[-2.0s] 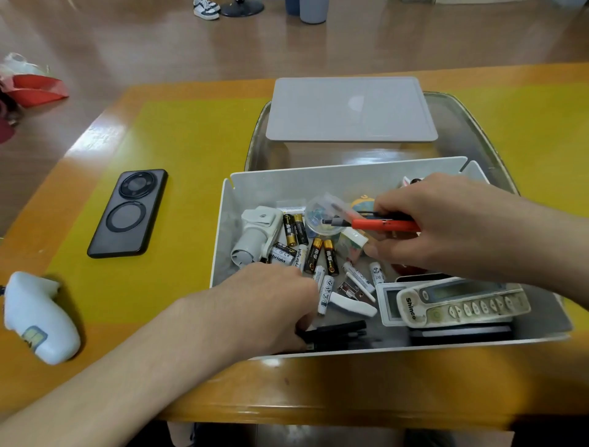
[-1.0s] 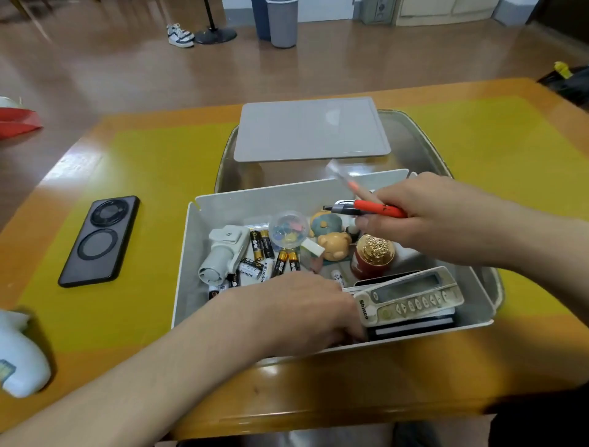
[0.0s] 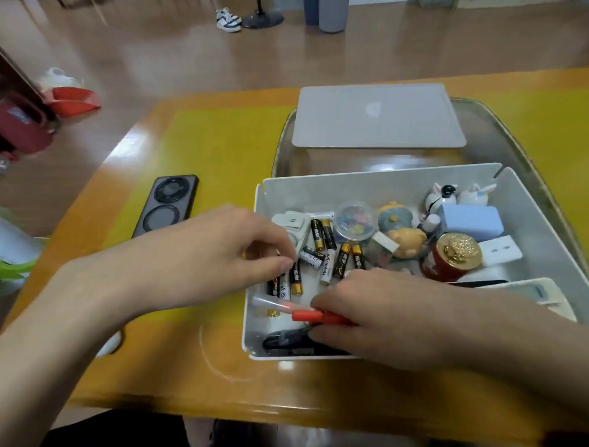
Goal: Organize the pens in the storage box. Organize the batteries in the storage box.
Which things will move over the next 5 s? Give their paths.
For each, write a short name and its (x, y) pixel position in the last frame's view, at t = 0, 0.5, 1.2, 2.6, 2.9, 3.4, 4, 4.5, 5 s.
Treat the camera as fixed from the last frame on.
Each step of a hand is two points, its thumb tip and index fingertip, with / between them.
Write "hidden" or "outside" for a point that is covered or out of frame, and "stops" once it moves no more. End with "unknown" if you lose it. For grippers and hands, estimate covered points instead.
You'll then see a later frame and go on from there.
red pen: (322, 317) (342, 310) (451, 187) (335, 346) stops
pink pen with clear cap: (287, 307) (299, 303) (359, 330) hidden hidden hidden hidden hidden hidden
black click pen: (299, 337) (322, 329) stops
small blue dotted stapler: (384, 306) (384, 306) (384, 306) (384, 306) (384, 306) (377, 300) (405, 214) (441, 153) (411, 222)
white battery: hidden hidden hidden (318, 309) hidden hidden hidden (353, 196) (313, 179)
left hand: (295, 261)/(298, 268) (320, 316)/(311, 313) (347, 318)/(332, 326) (332, 273)/(314, 275) (338, 289)/(321, 282) (334, 260)/(320, 255) (345, 221)/(329, 219) (349, 198)/(340, 182) (303, 177)/(317, 166)
right hand: (303, 330)/(329, 330) (304, 328)/(345, 341) (418, 150)/(423, 208) (340, 316)/(348, 331) (382, 294)/(391, 286) (366, 315)/(385, 281) (409, 222)/(415, 202) (443, 152)/(433, 157) (383, 228)/(396, 231)

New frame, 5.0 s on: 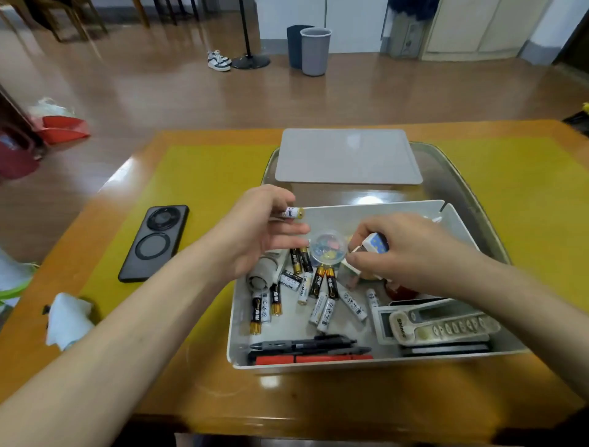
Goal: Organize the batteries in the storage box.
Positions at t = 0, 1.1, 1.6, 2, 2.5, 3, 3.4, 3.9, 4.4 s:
small blue dotted stapler: (370, 249) (414, 250) (410, 263) (358, 291) (347, 310) (351, 322) stops
round clear container: (328, 247) (328, 247) (328, 247) (328, 247) (328, 247) (328, 247) (337, 249) (345, 248) (366, 284)
pastel eraser: (349, 272) (349, 272) (349, 272) (349, 272) (349, 272) (350, 267) (376, 285) (387, 272) (403, 254)
white battery: (290, 213) hidden hidden hidden (288, 322) stops
white battery: (352, 304) (352, 304) (349, 321) (324, 315) stops
white battery: (373, 300) (373, 300) (340, 310) (313, 317) stops
left hand: (282, 211)/(293, 202) (355, 302)/(357, 297) (341, 311)/(357, 304) (315, 309)/(332, 294) (300, 287)/(321, 270) (320, 282)/(319, 280) (348, 256)/(340, 229) (357, 261)/(355, 220) (380, 302)/(384, 269)
right hand: (348, 254)/(359, 256) (387, 262)/(396, 256) (389, 274)/(391, 260) (342, 298)/(338, 278) (331, 309)/(330, 291) (348, 268)/(352, 261) (379, 279)/(362, 272) (393, 267)/(383, 254) (405, 242)/(408, 236)

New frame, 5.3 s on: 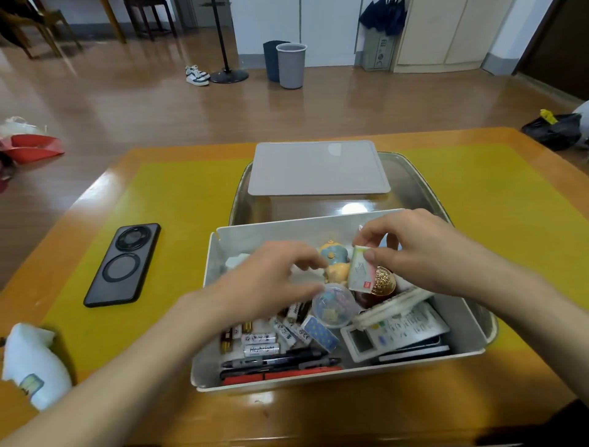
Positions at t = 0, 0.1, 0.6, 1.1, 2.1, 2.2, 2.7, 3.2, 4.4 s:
pastel eraser: (363, 270) (355, 257) (333, 268) (337, 266) (337, 266) (337, 266) (337, 266) hidden hidden
white mini fan: (237, 264) (239, 264) (249, 269) (258, 273) (414, 333) (415, 333) (397, 344) stops
black and gold battery: (281, 272) (281, 272) (281, 272) (281, 272) (281, 272) (281, 272) (281, 272) hidden (281, 257)
left hand: (326, 286)/(328, 265) (291, 261)/(292, 247) (256, 293)/(243, 260) (254, 259)/(252, 249) (276, 266)/(275, 255) (268, 274)/(269, 263) (238, 290)/(257, 284) (259, 290)/(245, 292) (262, 296)/(254, 296)
right hand: (363, 248)/(357, 252) (357, 234)/(346, 235) (328, 250)/(325, 251) (371, 226)/(366, 234) (422, 358)/(404, 317) (418, 352)/(403, 312) (300, 251)/(309, 255) (266, 264)/(271, 262) (287, 264)/(283, 250)

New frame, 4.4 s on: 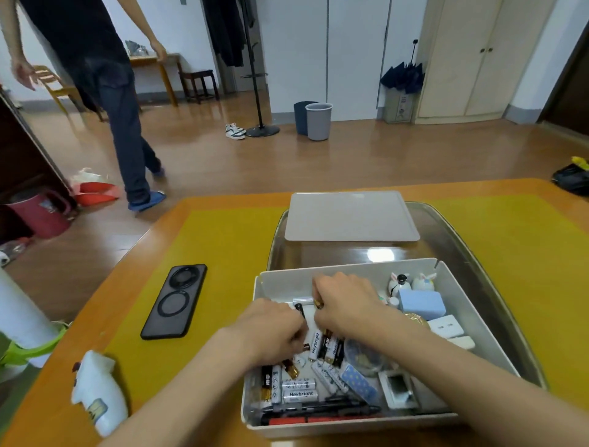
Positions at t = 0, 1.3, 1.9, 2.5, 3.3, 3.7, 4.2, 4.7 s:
black and gold battery: (318, 300) (321, 299) (300, 316) hidden hidden hidden hidden hidden
black and gold battery: (324, 346) (324, 346) (324, 346) (324, 346) (322, 341) (321, 339) (315, 322) (320, 307)
left hand: (301, 337)/(292, 337) (284, 302)/(284, 304) (245, 278)/(242, 280) (275, 303)/(281, 296) (292, 328)/(295, 301) (298, 335)/(293, 313) (285, 326)/(287, 312) (286, 315)/(292, 302)
right hand: (323, 308)/(319, 293) (318, 302)/(316, 291) (297, 297)/(295, 296) (316, 312)/(317, 307) (314, 336)/(318, 320) (309, 354)/(312, 321) (312, 342)/(310, 308) (322, 322)/(316, 296)

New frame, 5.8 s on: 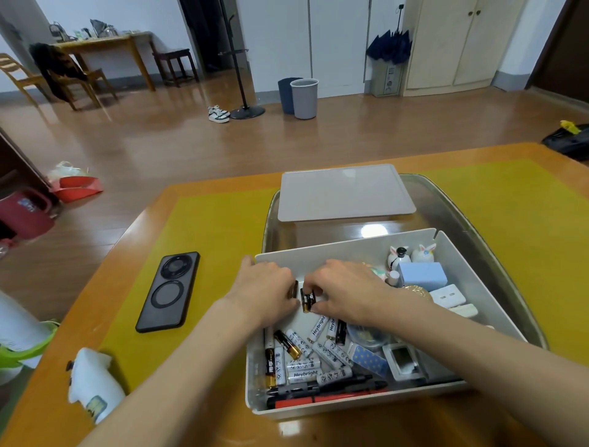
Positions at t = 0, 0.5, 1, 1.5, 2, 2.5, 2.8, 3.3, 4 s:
pastel eraser: hidden hidden (340, 291) (336, 287) (387, 308) hidden hidden hidden hidden
black and gold battery: (306, 300) (291, 301) hidden hidden hidden hidden hidden hidden hidden
black and gold battery: (341, 332) (341, 332) (341, 332) (341, 332) (341, 332) (341, 321) (332, 309) (317, 291) hidden
black and gold battery: (287, 344) (287, 344) (287, 344) (287, 344) (287, 344) (292, 345) (289, 334) (282, 313) (318, 291)
left hand: (298, 294)/(277, 294) (279, 281)/(280, 275) (276, 294)/(282, 294) (303, 308)/(283, 290) (304, 305)/(288, 288) (301, 349)/(285, 324) (307, 351)/(286, 328) (294, 331)/(285, 302) (324, 295)/(320, 283)
right hand: (309, 302)/(307, 293) (296, 302)/(298, 288) (332, 298)/(332, 277) (322, 287)/(321, 268) (373, 332)/(368, 306) (330, 330)/(329, 302) (337, 339)/(327, 306) (320, 304)/(311, 282) (348, 299)/(348, 297)

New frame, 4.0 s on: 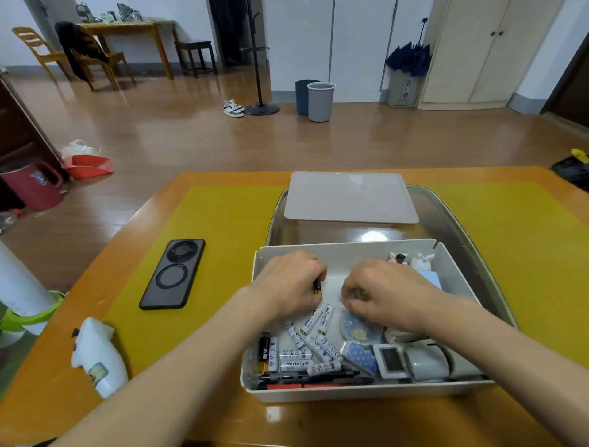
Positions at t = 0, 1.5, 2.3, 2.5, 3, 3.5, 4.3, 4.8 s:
black and gold battery: (263, 355) (321, 286) (348, 280) (345, 276) (318, 286) (315, 284) hidden hidden
white battery: (312, 320) (312, 320) (297, 309) (292, 306) (281, 298) (276, 284) (323, 286) (327, 287)
white battery: (326, 319) (326, 319) (326, 319) (326, 319) (326, 319) (337, 301) (354, 273) (341, 285)
left hand: (321, 292)/(319, 280) (282, 286)/(276, 286) (335, 329)/(332, 303) (340, 337)/(328, 306) (293, 312)/(278, 285) (285, 298)/(268, 272) (334, 300)/(313, 277) (332, 296)/(313, 281)
right hand: (344, 297)/(344, 296) (317, 303)/(323, 278) (344, 290)/(351, 272) (343, 286)/(351, 271) (320, 291)/(322, 282) (301, 323)/(320, 308) (351, 284)/(356, 266) (342, 297)/(341, 271)

